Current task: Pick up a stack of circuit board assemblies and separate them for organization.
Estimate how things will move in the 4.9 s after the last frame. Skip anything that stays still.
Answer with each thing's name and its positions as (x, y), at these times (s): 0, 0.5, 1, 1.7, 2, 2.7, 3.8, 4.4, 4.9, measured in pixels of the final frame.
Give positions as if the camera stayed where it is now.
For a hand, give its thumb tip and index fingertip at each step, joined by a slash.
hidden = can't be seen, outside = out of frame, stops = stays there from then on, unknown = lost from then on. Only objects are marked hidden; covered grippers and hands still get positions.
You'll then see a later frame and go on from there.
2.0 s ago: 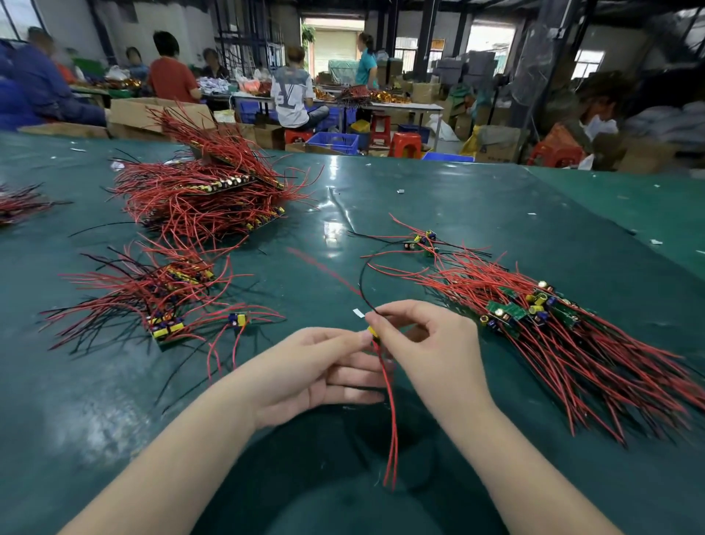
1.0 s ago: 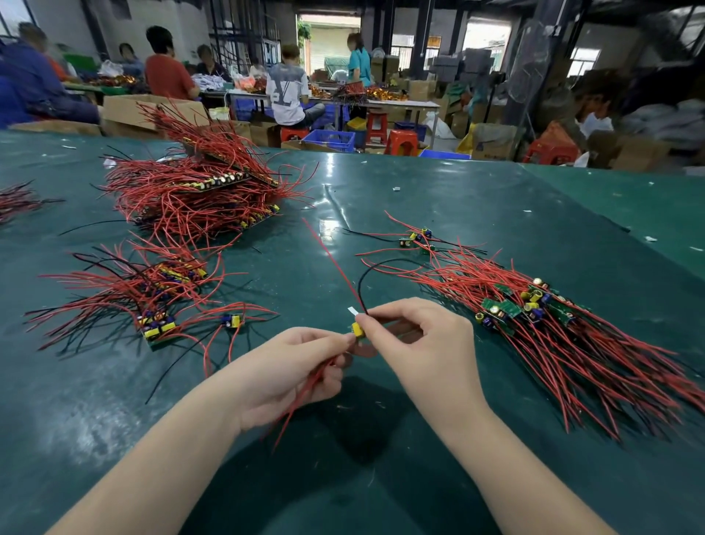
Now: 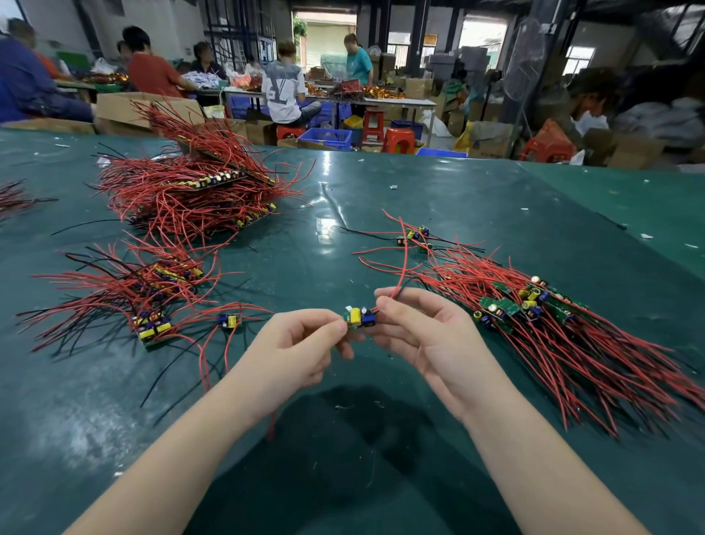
small circuit board with red and black wires: (359, 317) (349, 321) (354, 318) (356, 325) (353, 321) (350, 327) (347, 334) (343, 330) (335, 325)
left hand: (343, 325)/(365, 339) (355, 334)/(362, 323) (353, 323)/(365, 316) (355, 330)/(364, 322) (350, 322)/(364, 321) (347, 329)/(360, 325) (344, 338)/(358, 335) (339, 334)/(352, 334) (332, 328)/(345, 326)
right hand: (378, 302)/(373, 297) (368, 314)/(369, 302) (370, 311)/(375, 303) (379, 309)/(381, 303) (387, 296)/(388, 286) (395, 299)/(397, 291) (418, 299)/(404, 295) (429, 292)/(412, 291) (425, 286)/(412, 283)

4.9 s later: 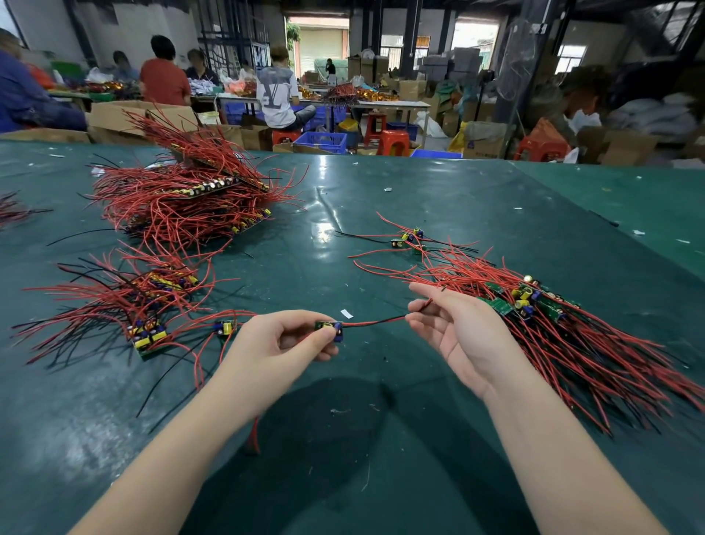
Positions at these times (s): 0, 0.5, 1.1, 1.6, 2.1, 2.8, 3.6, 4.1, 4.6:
small circuit board with red and black wires: (331, 330) (323, 326) (331, 324) (325, 318) (341, 328) (361, 314) (356, 320) (356, 322) (349, 318)
left hand: (327, 333)/(340, 330) (319, 328)/(331, 327) (325, 324)/(343, 325) (318, 317)/(334, 319) (332, 329)/(350, 328) (358, 314)/(371, 320) (352, 316)/(366, 321) (352, 320)/(365, 327) (345, 317)/(358, 321)
right hand: (419, 288)/(406, 286) (422, 293)/(408, 298) (447, 272)/(424, 285) (430, 266)/(410, 277) (365, 322)/(366, 316) (387, 302)/(384, 301) (397, 298)/(390, 295) (397, 305)/(401, 300) (418, 296)/(425, 291)

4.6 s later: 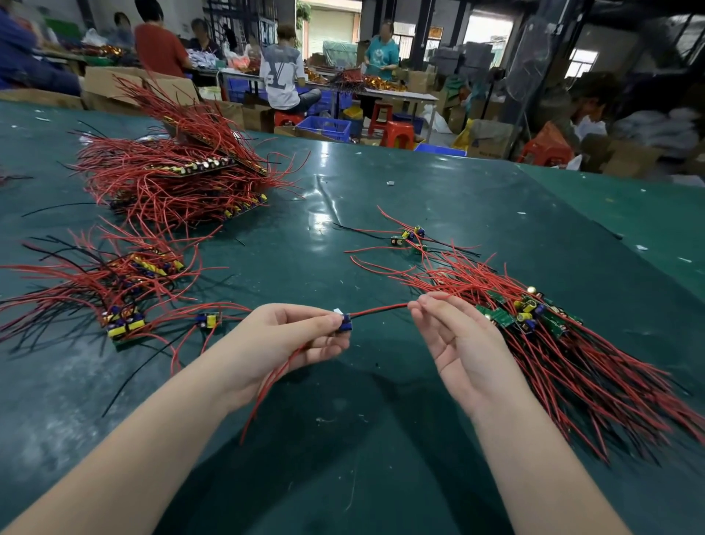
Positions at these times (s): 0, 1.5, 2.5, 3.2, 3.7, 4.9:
small circuit board with red and black wires: (343, 322) (308, 299) (304, 303) (314, 304) (315, 308) (329, 306)
left hand: (339, 321)/(352, 326) (304, 293)/(316, 304) (301, 297)/(312, 312) (310, 300)/(325, 314) (311, 303)/(323, 315) (325, 298)/(341, 313)
right hand: (418, 303)/(426, 298) (419, 320)/(413, 333) (421, 316)/(426, 336) (414, 318)/(422, 341) (447, 286)/(446, 308) (458, 271)/(473, 296)

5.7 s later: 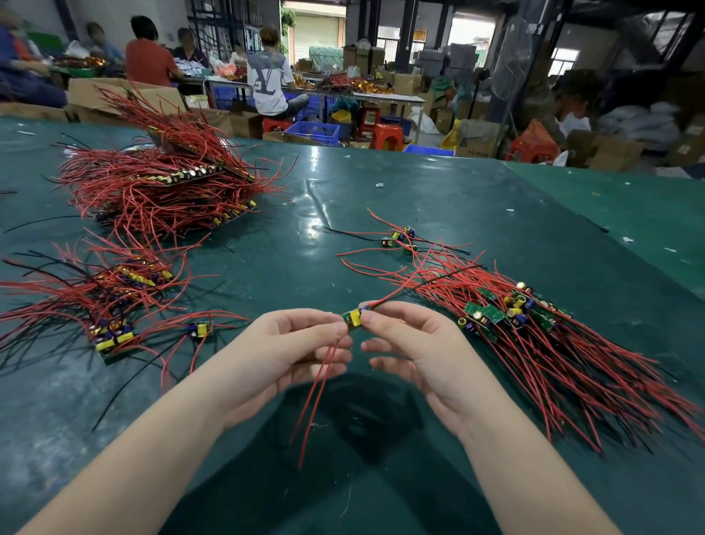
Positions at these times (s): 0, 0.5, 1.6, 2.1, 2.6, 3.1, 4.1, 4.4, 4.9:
small circuit board with red and black wires: (354, 319) (354, 323) (369, 314) (376, 309) (394, 301) (405, 294) (426, 275) (403, 288) (404, 281)
left hand: (344, 332)/(354, 331) (341, 333)/(352, 361) (353, 326)/(352, 359) (343, 332)/(358, 352) (343, 329)/(347, 357) (332, 322)/(330, 349) (297, 277)/(299, 298) (287, 277)/(286, 296) (299, 271)/(331, 272)
right hand: (360, 320)/(355, 314) (362, 320)/(353, 316) (380, 312)/(357, 306) (385, 303)/(363, 301) (406, 296)/(380, 292) (430, 294)/(392, 285) (434, 275)/(420, 272) (417, 286)/(396, 282) (410, 281)/(402, 282)

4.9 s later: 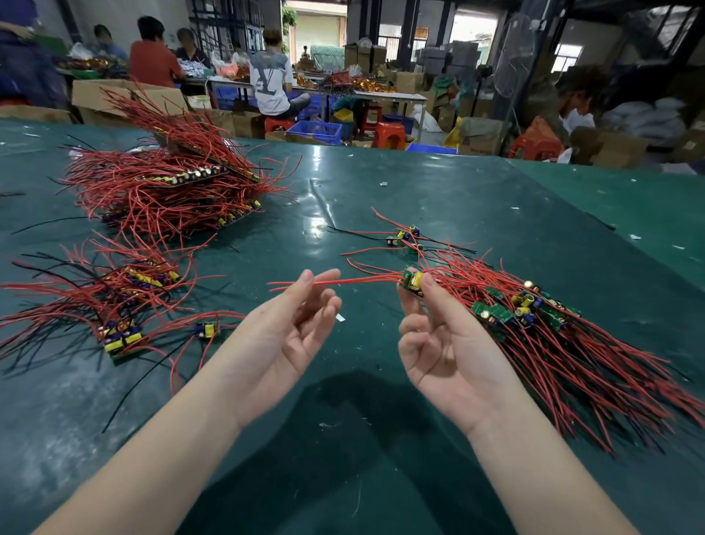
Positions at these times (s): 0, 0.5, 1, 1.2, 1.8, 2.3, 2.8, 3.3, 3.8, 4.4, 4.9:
small circuit board with red and black wires: (413, 280) (379, 303) (379, 304) (366, 311) (368, 313) (368, 313) (357, 310) (356, 311) (342, 304) (332, 298) (326, 296)
left hand: (308, 271)/(339, 272) (291, 268)/(323, 267) (316, 294)/(329, 281) (309, 295)/(320, 283) (265, 263)/(301, 263) (245, 266)/(284, 270) (368, 319)/(374, 307) (337, 310)/(348, 307) (330, 306)/(340, 296) (320, 298)/(327, 290) (314, 294)/(322, 288)
right hand: (420, 281)/(411, 282) (385, 300)/(374, 295) (383, 303)/(371, 294) (367, 312)/(360, 304) (367, 311)/(363, 304) (364, 313)/(363, 306) (353, 317)/(343, 316) (384, 305)/(374, 297) (394, 301)/(392, 300) (408, 302)/(413, 301) (418, 291)/(421, 290)

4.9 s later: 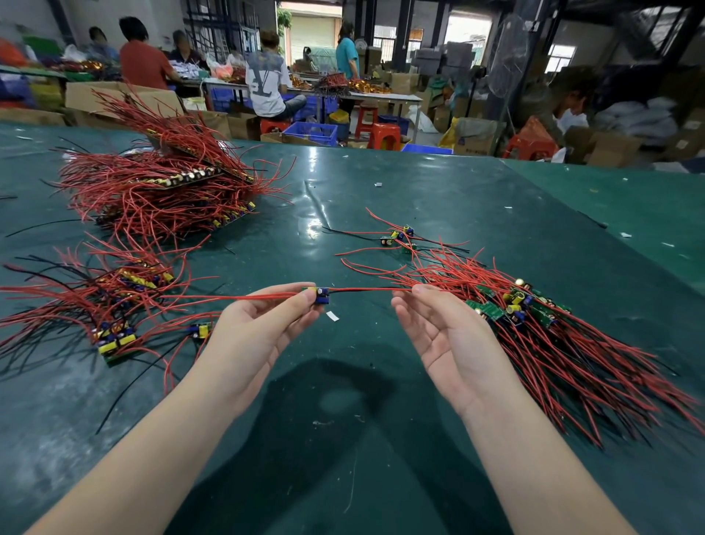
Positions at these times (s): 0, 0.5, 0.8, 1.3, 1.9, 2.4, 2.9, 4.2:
small circuit board with red and black wires: (318, 296) (318, 296) (311, 292) (314, 299) (317, 305) (312, 308) (309, 309) (303, 292)
left hand: (307, 294)/(315, 288) (306, 294)/(315, 290) (297, 291)/(306, 287) (303, 295)/(311, 291) (308, 302)/(314, 297) (305, 299)/(318, 298) (302, 302)/(316, 303) (293, 286)/(304, 284)
right hand: (410, 290)/(412, 289) (416, 291)/(414, 288) (402, 300)/(400, 299) (401, 316)/(399, 309) (367, 336)/(359, 341) (360, 359)/(343, 368) (366, 358)/(344, 371) (427, 285)/(437, 326)

